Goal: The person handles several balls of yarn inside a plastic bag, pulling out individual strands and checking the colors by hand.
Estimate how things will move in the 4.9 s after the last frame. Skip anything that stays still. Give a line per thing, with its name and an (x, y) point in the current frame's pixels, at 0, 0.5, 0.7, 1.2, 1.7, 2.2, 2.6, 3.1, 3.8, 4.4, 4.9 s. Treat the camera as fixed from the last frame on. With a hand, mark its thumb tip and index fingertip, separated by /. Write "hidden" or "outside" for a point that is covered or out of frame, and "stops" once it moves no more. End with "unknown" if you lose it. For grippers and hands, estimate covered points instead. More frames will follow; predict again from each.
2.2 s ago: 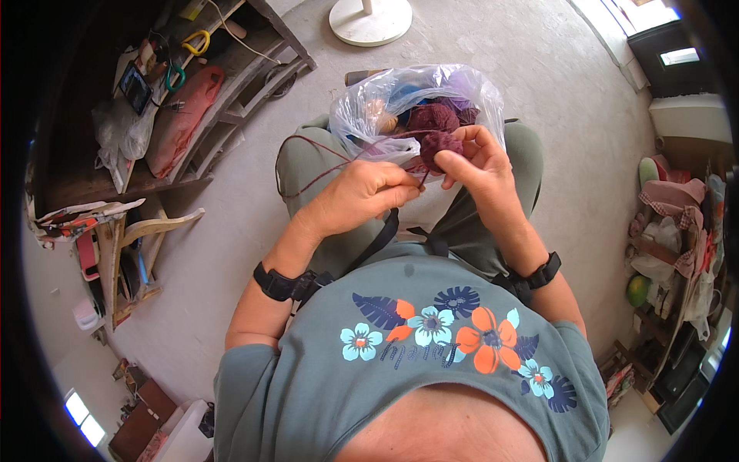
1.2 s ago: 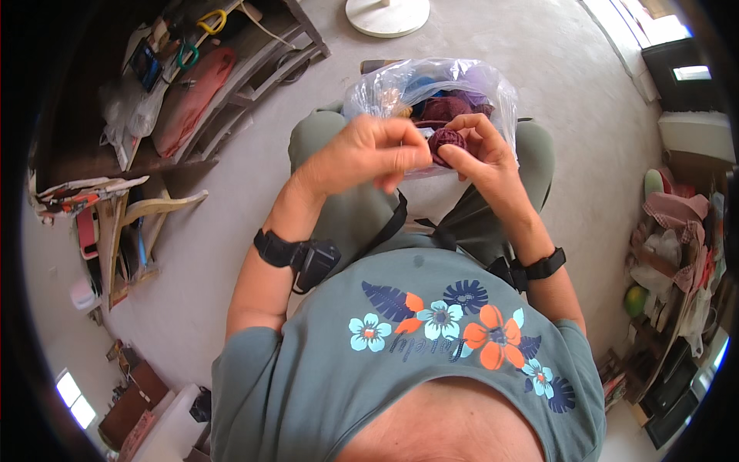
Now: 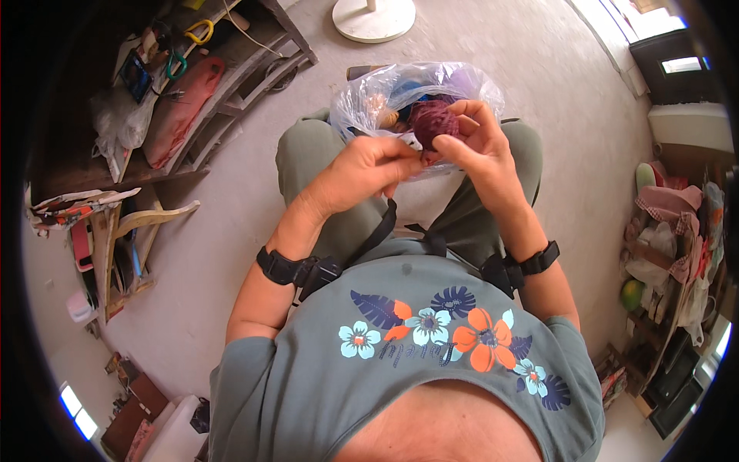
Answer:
small maroon yarn ball: (436, 127) (430, 151) (437, 135) (498, 86) (463, 105) (498, 89) (457, 102) (492, 138) (485, 184) (441, 179) (441, 172)
large maroon yarn ball: (430, 111) (430, 111) (430, 111) (430, 111) (430, 111) (430, 111) (430, 111) (430, 111) (441, 113) (403, 123) (416, 129)
left hand: (416, 164)/(421, 169) (403, 140)/(408, 146) (412, 149)/(420, 156) (426, 124)/(428, 135) (440, 103)/(442, 105) (419, 108)/(423, 119) (412, 125)/(416, 130) (432, 116)/(436, 126) (457, 137)/(446, 100) (407, 167)/(388, 96) (401, 150)/(396, 115)
right hand: (442, 138)/(444, 113) (442, 151)/(424, 132) (452, 139)/(445, 115) (516, 93)/(503, 74) (457, 100)/(455, 83) (524, 90)/(495, 56) (449, 103)/(462, 84) (518, 129)/(471, 109) (497, 189)/(473, 170) (439, 152)/(417, 150) (430, 142)/(429, 129)

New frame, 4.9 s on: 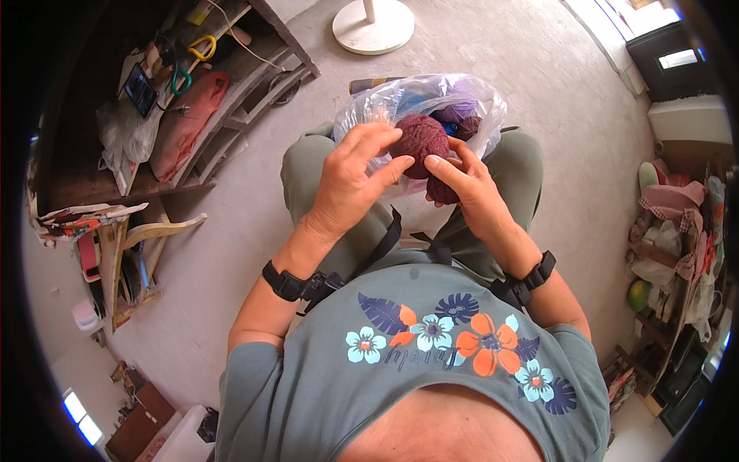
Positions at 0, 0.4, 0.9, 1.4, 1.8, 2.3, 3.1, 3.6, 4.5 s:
small maroon yarn ball: (445, 185) (445, 191) (455, 199) (483, 213) (491, 200) (476, 181) (460, 169) (461, 187) (444, 141)
large maroon yarn ball: (419, 146) (428, 150) (422, 164) (455, 179) (464, 162) (455, 147) (426, 141) (430, 134) (430, 134)
left hand: (405, 165)/(399, 131) (404, 160)/(406, 147) (386, 152)/(392, 151) (340, 124)/(358, 131) (339, 122)/(352, 127) (400, 157)/(400, 160) (403, 143)/(394, 130) (439, 176)/(464, 149) (411, 181)/(416, 181)
right hand: (433, 157)/(432, 143) (430, 160)/(435, 143) (436, 180)/(429, 150) (480, 187)/(439, 168) (509, 164)/(464, 158) (473, 146)/(465, 143) (459, 138)/(448, 146) (477, 133)/(448, 168) (442, 146)/(442, 130)

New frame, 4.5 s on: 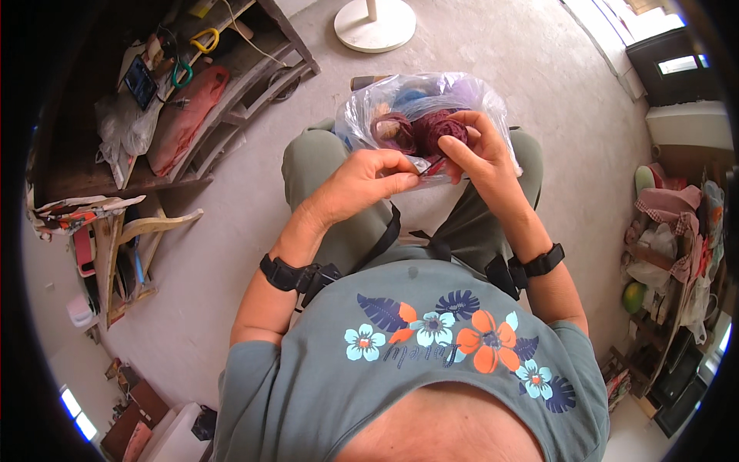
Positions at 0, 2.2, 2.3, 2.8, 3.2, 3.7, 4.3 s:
small maroon yarn ball: (447, 137) (485, 100) (463, 88) (454, 169) (459, 103) (476, 133) (455, 188)
left hand: (413, 176)/(418, 177) (403, 137)/(411, 145) (408, 145)/(417, 152) (404, 158)/(409, 160) (414, 173)/(425, 173) (403, 146)/(410, 152) (399, 146)/(406, 158)
right hand: (445, 142)/(444, 126) (516, 90)/(474, 66) (474, 87)/(469, 69) (475, 141)/(428, 131) (454, 110)/(464, 83) (503, 125)/(460, 103) (461, 171)/(431, 165)

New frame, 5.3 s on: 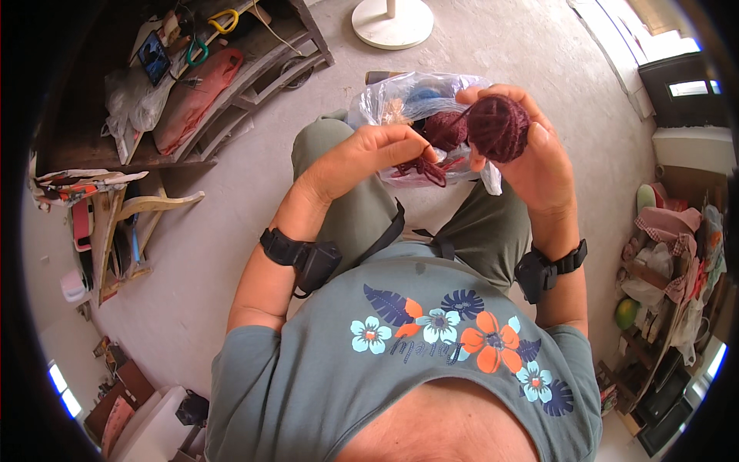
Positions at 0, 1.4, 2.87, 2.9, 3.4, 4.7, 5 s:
small maroon yarn ball: (498, 128) (724, 213) (485, 85) (479, 92) (441, 179) (448, 162) (478, 147)
left hand: (424, 151)/(434, 154) (355, 100)/(363, 108) (437, 138)/(455, 146) (437, 143)/(452, 149) (411, 131)/(414, 143) (418, 167)/(426, 168) (422, 169)/(431, 168)

